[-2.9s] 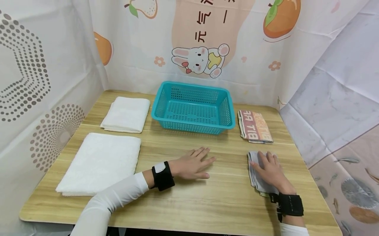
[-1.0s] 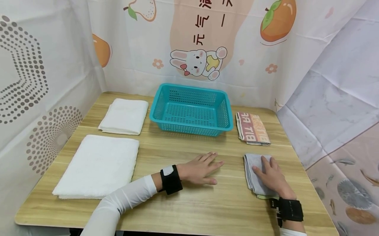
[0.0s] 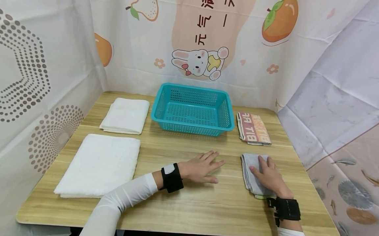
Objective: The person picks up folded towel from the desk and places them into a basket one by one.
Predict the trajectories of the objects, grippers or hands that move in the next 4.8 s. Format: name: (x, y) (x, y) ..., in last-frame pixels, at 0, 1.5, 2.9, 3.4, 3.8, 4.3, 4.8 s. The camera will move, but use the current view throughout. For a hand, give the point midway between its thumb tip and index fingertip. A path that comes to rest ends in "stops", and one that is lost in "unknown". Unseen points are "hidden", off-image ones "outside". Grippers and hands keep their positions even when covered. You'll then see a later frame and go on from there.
folded gray towel with green edge: (259, 176) (255, 175) (251, 174) (249, 175) (247, 174) stops
right hand: (260, 163) (256, 163) (253, 162) stops

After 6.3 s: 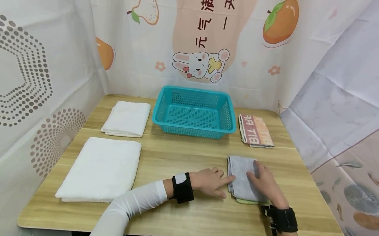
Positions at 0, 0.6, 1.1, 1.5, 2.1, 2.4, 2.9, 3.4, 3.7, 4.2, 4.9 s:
folded gray towel with green edge: (245, 179) (243, 179) (242, 179) (242, 179) (238, 178) (237, 178) (235, 178) (231, 177) (229, 177) (228, 178) (224, 177)
left hand: (235, 189) (236, 187) (237, 186) (239, 181) (234, 172) (231, 168) (230, 169) (228, 168) (226, 169) (225, 168) (223, 169)
right hand: (257, 168) (254, 169) (253, 169) (254, 169) (255, 169) (251, 170) (249, 169) (245, 171) (242, 170) (241, 170) (237, 169)

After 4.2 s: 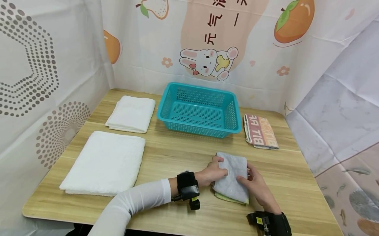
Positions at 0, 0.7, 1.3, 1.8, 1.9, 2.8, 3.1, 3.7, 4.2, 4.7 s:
folded gray towel with green edge: (232, 178) (228, 177) (226, 176) (224, 176) (224, 176) (219, 175) (218, 174) (215, 173) (212, 171) (207, 171)
left hand: (230, 169) (227, 169) (224, 168) (223, 168) (222, 167) (218, 165) (215, 163) (216, 165) (211, 163) (201, 155)
right hand: (245, 170) (242, 170) (239, 169) (238, 169) (237, 169) (233, 167) (232, 166) (229, 166) (225, 165) (218, 163)

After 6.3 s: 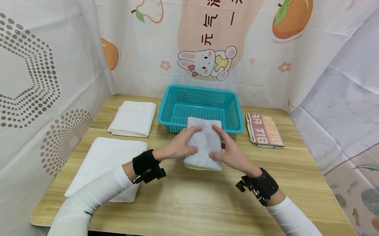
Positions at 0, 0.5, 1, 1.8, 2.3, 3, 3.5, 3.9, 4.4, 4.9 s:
folded gray towel with green edge: (204, 144) (202, 128) (202, 118) (203, 109) (200, 109) (201, 111) (201, 113) (200, 116) stops
left hand: (203, 139) (202, 124) (202, 114) (201, 105) (199, 106) (198, 110) (199, 112) (199, 113) (199, 111) (205, 110)
right hand: (214, 140) (212, 125) (212, 117) (212, 109) (209, 112) (207, 115) (207, 117) (207, 117) (208, 115) (209, 113)

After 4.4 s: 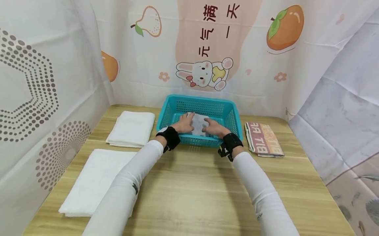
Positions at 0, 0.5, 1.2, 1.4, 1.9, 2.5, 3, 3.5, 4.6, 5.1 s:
left hand: (198, 120) (204, 119) (206, 135) (206, 142) (204, 156) (206, 160) (201, 170) (199, 174) (195, 181) (193, 186)
right hand: (207, 124) (207, 122) (209, 137) (209, 144) (209, 158) (216, 158) (233, 146) (250, 135) (260, 138) (259, 140)

